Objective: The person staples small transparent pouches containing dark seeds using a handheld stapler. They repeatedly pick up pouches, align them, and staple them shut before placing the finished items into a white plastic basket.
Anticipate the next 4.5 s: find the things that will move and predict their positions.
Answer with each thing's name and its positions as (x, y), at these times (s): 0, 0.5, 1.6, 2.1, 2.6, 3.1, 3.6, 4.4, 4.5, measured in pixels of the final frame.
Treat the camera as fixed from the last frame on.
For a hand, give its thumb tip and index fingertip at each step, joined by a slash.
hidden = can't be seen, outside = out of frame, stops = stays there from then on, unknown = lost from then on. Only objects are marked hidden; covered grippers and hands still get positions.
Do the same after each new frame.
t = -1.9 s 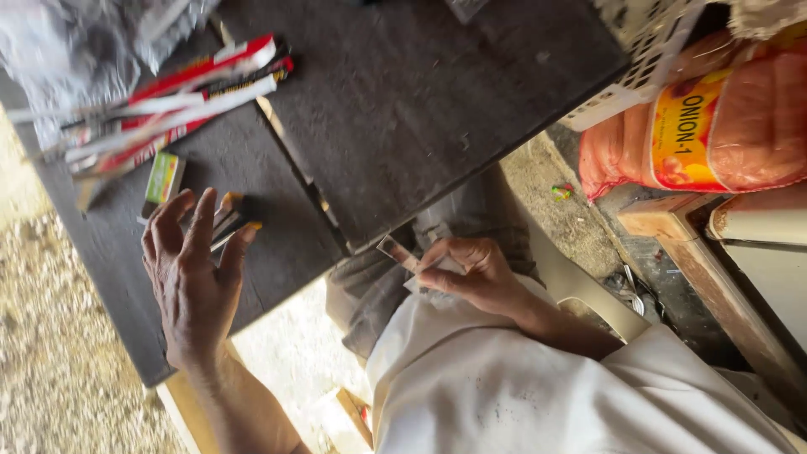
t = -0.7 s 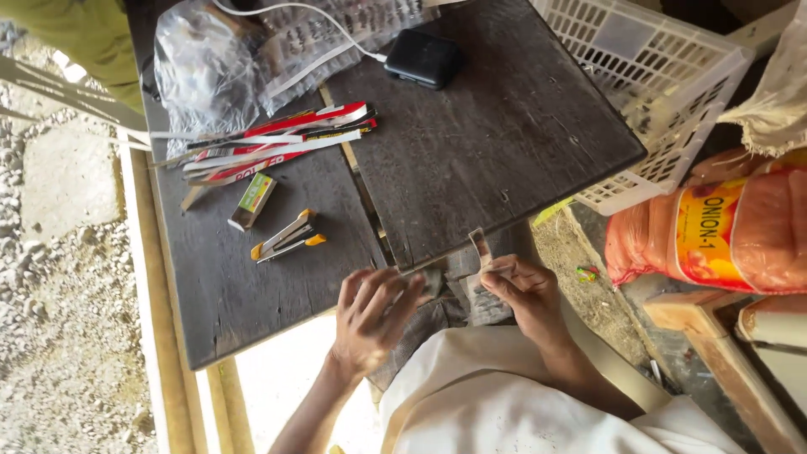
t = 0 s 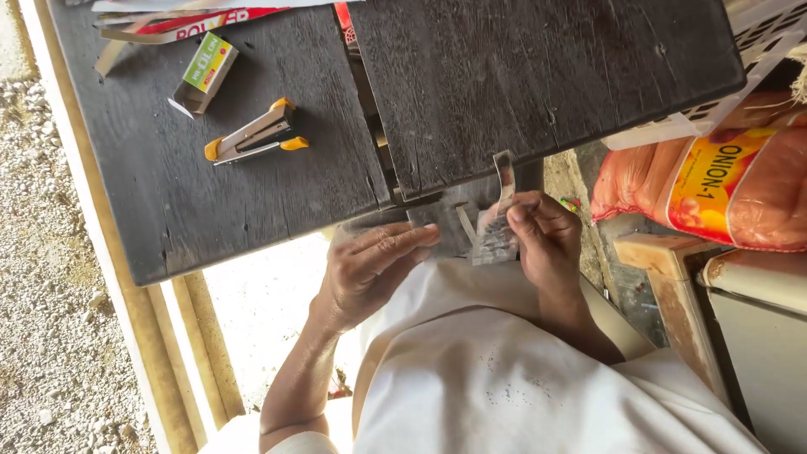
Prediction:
yellow and metal stapler: (256, 135) (256, 135) (256, 135) (256, 135) (316, 172) (421, 254) (434, 251) stops
cardboard strip of seed pouches: (494, 233) (468, 249) (472, 254) (468, 252) (473, 243) (472, 238) (472, 230) stops
small clear seed pouch: (439, 224) (457, 236) (468, 227) (469, 222) (471, 218) (473, 216) (471, 212) (469, 219) (470, 218)
left hand: (425, 252)/(436, 233) (456, 247)/(449, 223) (451, 238)/(445, 233) (309, 170)/(282, 158) (335, 190)/(310, 143) (433, 277)/(424, 227) (442, 267)/(435, 226) (436, 268)/(426, 240) (438, 266)/(429, 240)
right hand: (506, 208)/(504, 208) (481, 230)/(460, 232) (482, 236)/(463, 238) (485, 243)/(467, 245) (496, 237)/(473, 234) (488, 251)/(472, 239) (480, 255)/(460, 251) (457, 270)/(454, 222) (457, 266)/(451, 223)

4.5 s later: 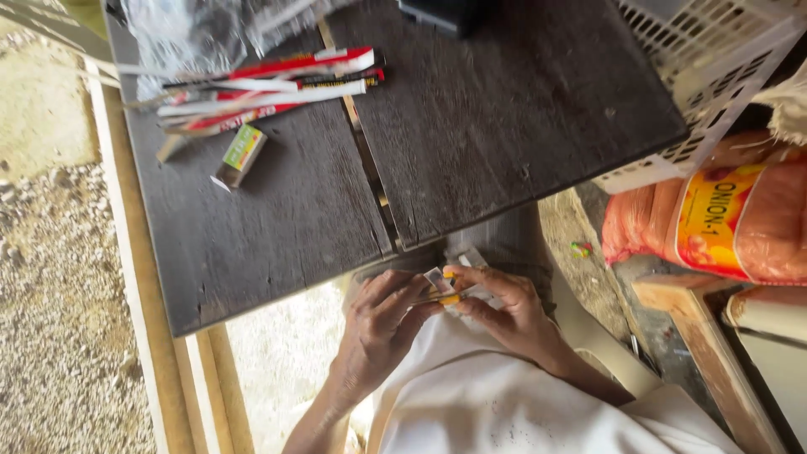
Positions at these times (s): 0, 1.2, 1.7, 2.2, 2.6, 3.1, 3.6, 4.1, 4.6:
yellow and metal stapler: (439, 290) (281, 192) stops
cardboard strip of seed pouches: (467, 267) (492, 255) (470, 256) (759, 41) (524, 16) (478, 57) (486, 56) (500, 29) (474, 25)
left hand: (438, 303)/(429, 280) (307, 226)/(244, 178) (296, 231)/(248, 191) (294, 223)/(248, 186) (298, 220)/(252, 182) (255, 247)/(225, 203) outside outside outside
right hand: (459, 305)/(450, 266) (493, 214)/(489, 233) (476, 221)/(469, 236) outside outside outside (600, 29)/(599, 18) (619, 9)/(600, 10) outside

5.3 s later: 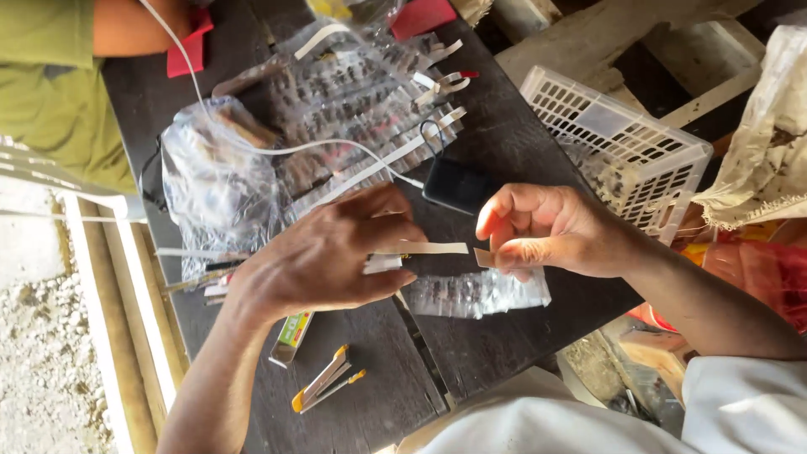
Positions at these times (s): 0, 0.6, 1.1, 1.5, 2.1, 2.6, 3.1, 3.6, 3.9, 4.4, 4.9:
yellow and metal stapler: (327, 381) (327, 381) (327, 381) (327, 381) (327, 381) (327, 381) (347, 360) (452, 382) (515, 344) (506, 334) (503, 335)
cardboard strip of seed pouches: (477, 291) (474, 277) (472, 276) (471, 276) (486, 283) (493, 284) (532, 300) (523, 298) (521, 294) (490, 280) (486, 280)
cardboard strip of seed pouches: (378, 261) (334, 222) (331, 221) (335, 230) (337, 230) (340, 233) (408, 250) (398, 256) (403, 262) stops
left hand: (412, 276)/(419, 247) (433, 276)/(449, 248) (472, 265)/(460, 248) (453, 247)/(448, 247) (443, 275)/(430, 271) (448, 274)/(446, 253) (355, 382)/(338, 348) (429, 407)/(437, 369) (490, 358)/(508, 323) (490, 345)/(486, 310) (484, 346)/(482, 310)
right hand: (501, 254)/(488, 237) (475, 252)/(464, 238) (476, 251)/(467, 245) (491, 245)/(482, 248) (478, 290)/(468, 267) (481, 277)/(482, 277) (526, 295)/(529, 296) (526, 300)/(531, 300) (530, 311)/(536, 313) (513, 320)/(514, 319) (518, 325)/(517, 326)

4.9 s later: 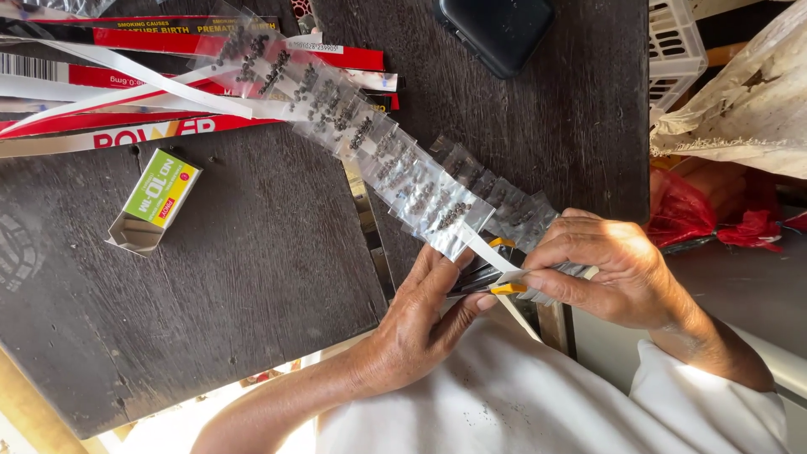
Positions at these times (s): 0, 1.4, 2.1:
yellow and metal stapler: (487, 270) (495, 258) (500, 248)
cardboard strip of seed pouches: (498, 202) (511, 199) (487, 173)
cardboard strip of seed pouches: (356, 136) (373, 128) (370, 121)
left hand: (485, 300)/(485, 246) (484, 283)/(486, 270) (486, 266)/(489, 240)
right hand: (531, 277)/(525, 276) (530, 279)/(536, 275) (496, 265)/(492, 223)

